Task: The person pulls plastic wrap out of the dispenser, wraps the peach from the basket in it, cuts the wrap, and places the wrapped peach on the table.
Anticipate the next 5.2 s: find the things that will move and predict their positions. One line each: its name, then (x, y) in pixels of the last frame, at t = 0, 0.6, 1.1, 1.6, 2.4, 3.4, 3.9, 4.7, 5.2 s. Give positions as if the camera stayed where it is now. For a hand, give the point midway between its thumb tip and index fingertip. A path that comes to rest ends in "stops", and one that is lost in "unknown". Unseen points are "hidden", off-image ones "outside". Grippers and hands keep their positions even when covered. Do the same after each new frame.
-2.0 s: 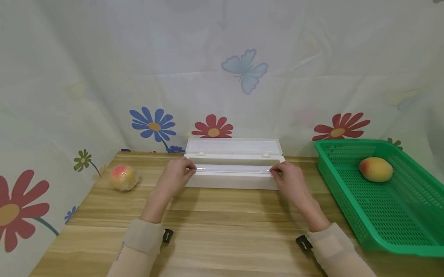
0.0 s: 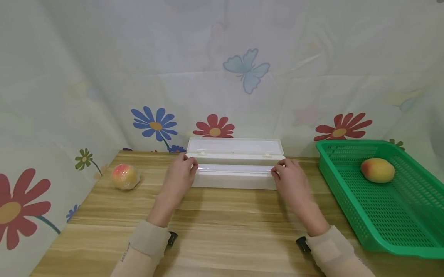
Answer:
left hand: (201, 166) (200, 166) (199, 163) (198, 160) (197, 156) (195, 153) (194, 153) (192, 154) (190, 154)
right hand: (275, 172) (275, 172) (278, 168) (279, 164) (281, 161) (284, 160) (286, 160) (288, 160) (291, 160)

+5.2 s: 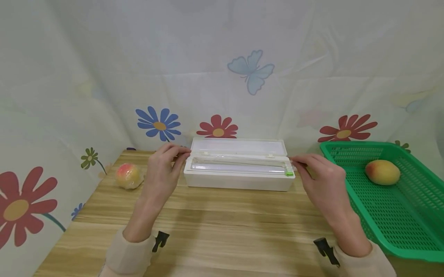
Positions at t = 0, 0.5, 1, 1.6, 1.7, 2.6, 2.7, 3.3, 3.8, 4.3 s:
clear plastic wrap: (240, 162) (240, 162) (241, 163) (241, 165) (240, 166) (241, 172) (241, 173) (241, 179) (242, 182) (242, 186)
left hand: (194, 154) (192, 154) (191, 156) (187, 159) (187, 159) (185, 168) (184, 169) (181, 180) (179, 185) (177, 190)
right hand: (295, 161) (297, 162) (299, 164) (302, 168) (302, 169) (310, 179) (311, 180) (316, 191) (320, 196) (324, 201)

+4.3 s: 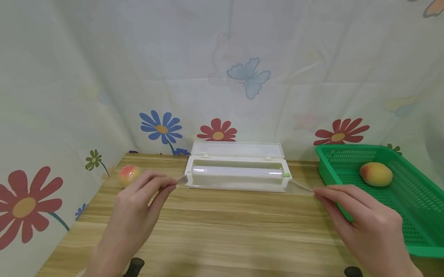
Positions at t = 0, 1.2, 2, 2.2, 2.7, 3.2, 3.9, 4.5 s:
clear plastic wrap: (241, 182) (242, 195) (241, 204) (241, 207) (240, 210) (239, 213) (239, 217) (239, 221)
left hand: (180, 187) (181, 212) (182, 231) (183, 239) (185, 241) (187, 246) (182, 250) (191, 254)
right hand: (317, 195) (320, 223) (312, 243) (310, 251) (307, 254) (303, 258) (297, 262) (300, 263)

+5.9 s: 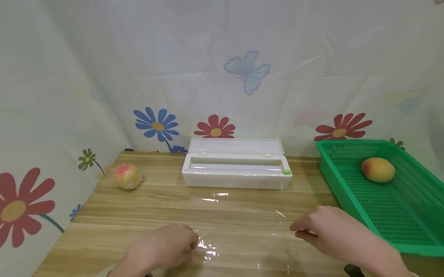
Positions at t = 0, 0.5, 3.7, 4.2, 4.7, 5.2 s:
yellow and red peach: (378, 169) hidden hidden hidden (377, 163) (335, 144)
left hand: (194, 252) (196, 249) (199, 177) stops
right hand: (296, 235) (322, 174) unknown

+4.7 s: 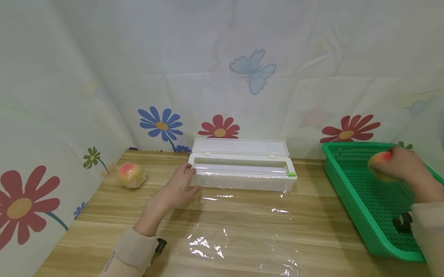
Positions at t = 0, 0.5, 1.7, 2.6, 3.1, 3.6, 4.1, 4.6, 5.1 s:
clear plastic wrap: (243, 225) (243, 225) (243, 225) (243, 225) (241, 220) (241, 217) (242, 211) (242, 205) (242, 202)
yellow and red peach: (385, 166) (342, 147) (239, 234) (238, 237) (238, 239) (239, 236) (241, 230) (242, 223) (241, 220)
left hand: (203, 177) (203, 177) (203, 177) (239, 219) (246, 239) (248, 239) (248, 229) (248, 218) (246, 213)
right hand: (380, 155) (337, 145) (238, 227) (265, 261) (268, 262) (268, 256) (266, 242) (267, 231) (250, 235)

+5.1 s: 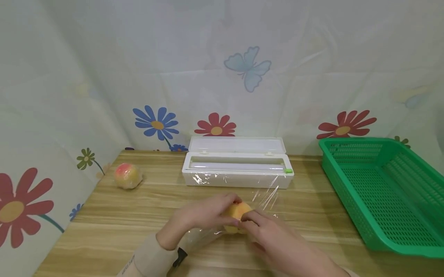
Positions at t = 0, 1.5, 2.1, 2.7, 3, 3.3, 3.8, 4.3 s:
clear plastic wrap: (239, 200) (238, 192) (238, 190) (239, 188) stops
yellow and red peach: (238, 218) (238, 202) (237, 196) (238, 193) (238, 191) (239, 189) stops
left hand: (244, 211) (238, 197) (237, 190) (243, 193) (243, 190) (243, 189) (244, 186) (243, 185)
right hand: (247, 233) (243, 193) (245, 194) (244, 190) (244, 187) (244, 183) (245, 177) (283, 164)

